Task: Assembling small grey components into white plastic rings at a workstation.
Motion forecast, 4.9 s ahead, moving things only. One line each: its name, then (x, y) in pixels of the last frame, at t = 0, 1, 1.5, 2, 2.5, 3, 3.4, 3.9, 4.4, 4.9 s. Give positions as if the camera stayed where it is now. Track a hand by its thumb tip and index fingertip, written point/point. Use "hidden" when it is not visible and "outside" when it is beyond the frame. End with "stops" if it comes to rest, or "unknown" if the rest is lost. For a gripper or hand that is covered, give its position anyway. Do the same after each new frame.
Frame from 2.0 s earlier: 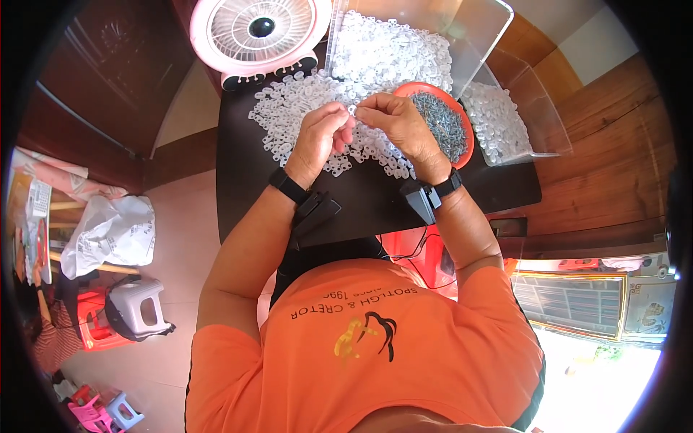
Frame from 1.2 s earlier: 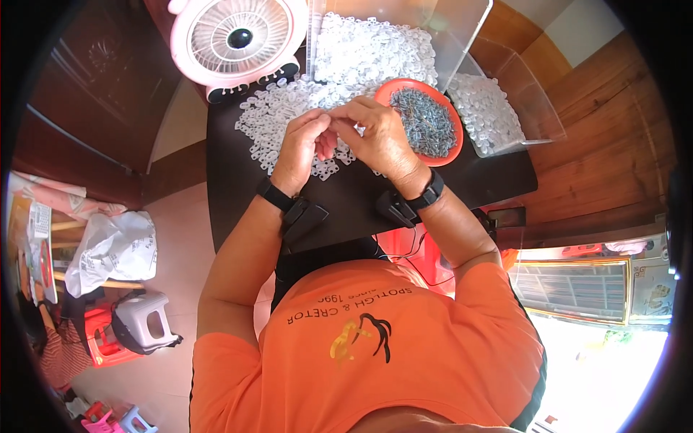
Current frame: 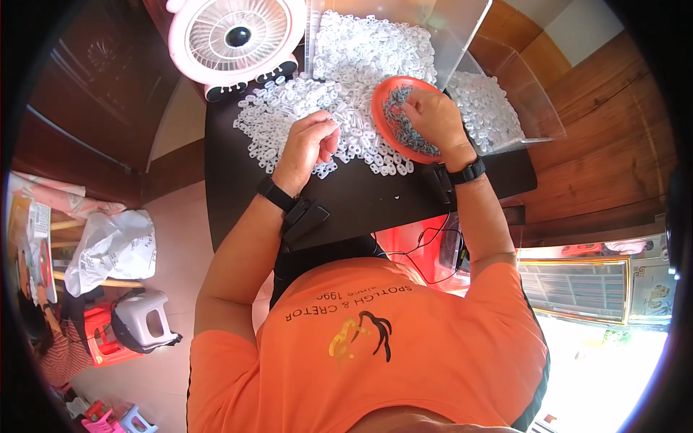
white plastic clip piece: hidden (325, 116) (326, 117) (326, 118) (326, 118) (326, 119) (325, 121) (303, 107) (295, 106) (296, 107)
right hand: (406, 106)/(410, 108) (335, 108)/(329, 114) (335, 113)/(333, 118) (336, 111)/(335, 118) (336, 112)/(336, 120) (337, 114)/(337, 120) (334, 116)/(336, 120) (332, 110)/(329, 105) (328, 125)/(320, 118) (335, 125)/(329, 116)

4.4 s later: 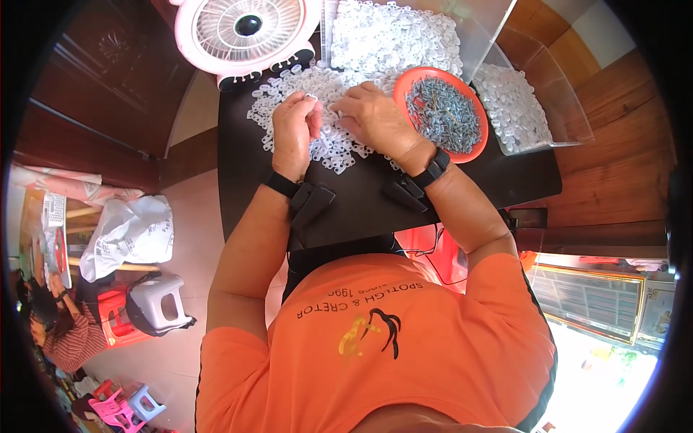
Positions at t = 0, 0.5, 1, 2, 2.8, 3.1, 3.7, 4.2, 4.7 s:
white plastic clip piece: (311, 97) (313, 98) (312, 99) (325, 101) (333, 107) (337, 108) stops
white plastic clip piece: hidden hidden hidden (341, 109) (350, 95) (350, 97) (347, 101) (344, 104) (341, 105)
left hand: (311, 99)/(318, 110) (312, 101)/(321, 111) (312, 100)/(320, 111) (322, 103)/(334, 115) (333, 108)/(338, 123) (338, 111)/(337, 127) stops
right hand: (347, 117)/(339, 109) (354, 118)/(348, 108) (350, 124)/(346, 113) (349, 106)/(339, 105) (355, 102)/(346, 90) (357, 98)/(348, 90) (354, 101)/(344, 93) (354, 106)/(344, 98) (351, 108)/(341, 101)

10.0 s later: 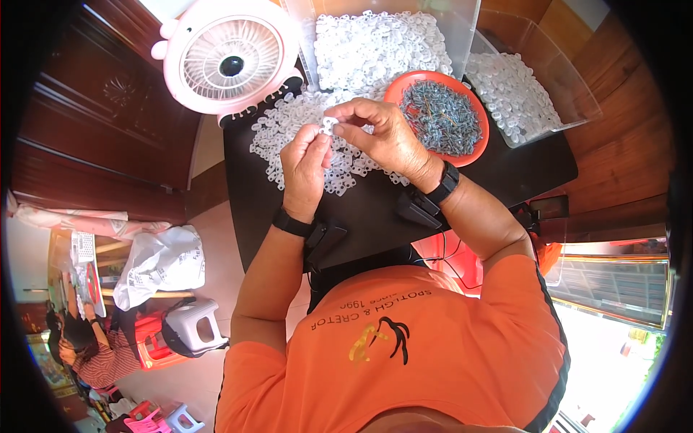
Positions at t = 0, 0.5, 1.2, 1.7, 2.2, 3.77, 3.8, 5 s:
white plastic clip piece: (330, 123) (329, 128) (336, 116) (330, 127) (335, 140) hidden hidden hidden
left hand: (324, 135)/(330, 139) (327, 136)/(328, 144) (309, 130)/(319, 137) (309, 129)/(319, 133) (328, 139)/(335, 148) (313, 123)/(320, 131) stops
right hand: (338, 130)/(330, 116) (338, 130)/(327, 119) (347, 120)/(341, 111) (340, 129)/(330, 121) (341, 138)/(335, 134) (454, 100)/(450, 98) (454, 99)/(450, 98) (437, 95)/(437, 96)

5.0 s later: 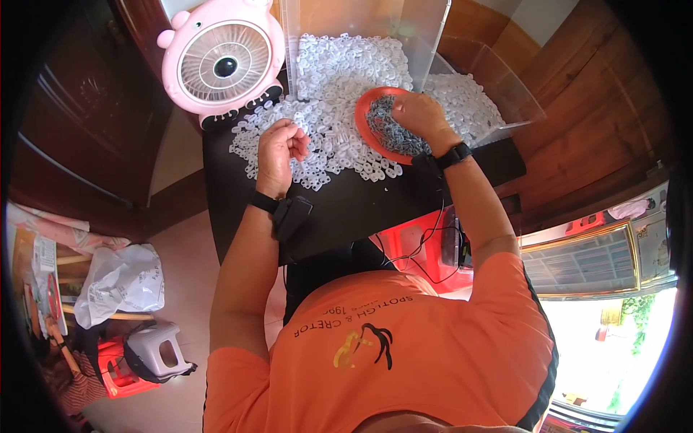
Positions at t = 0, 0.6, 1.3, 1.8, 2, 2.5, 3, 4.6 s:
left hand: (292, 125)/(298, 131) (294, 123)/(300, 131) (277, 123)/(284, 131) (271, 125)/(278, 133) (281, 126)/(287, 135) (276, 126)/(283, 132) (285, 128)/(291, 135) (279, 129)/(284, 136)
right hand: (400, 108)/(399, 109) (404, 107)/(403, 107) (320, 112)/(317, 109) (315, 126)/(315, 122) (318, 125)/(318, 120) (318, 127)/(319, 124) (315, 129)/(316, 127) (310, 136)/(311, 133)

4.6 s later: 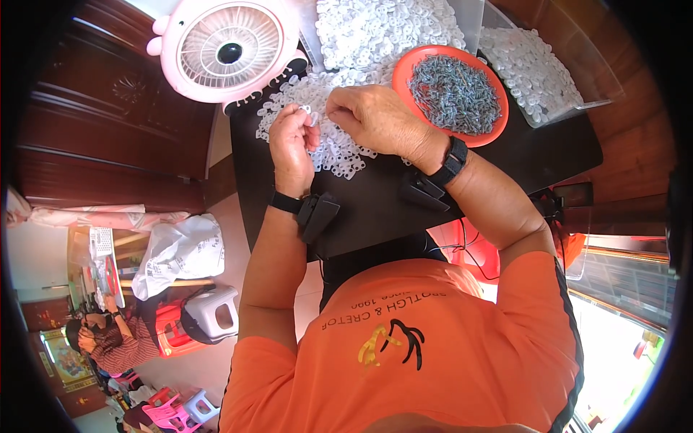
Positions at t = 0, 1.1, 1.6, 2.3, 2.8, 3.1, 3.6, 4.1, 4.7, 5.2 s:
small grey metal pin: hidden hidden (323, 124) (327, 103) (321, 119) (321, 121) (320, 121) hidden hidden hidden

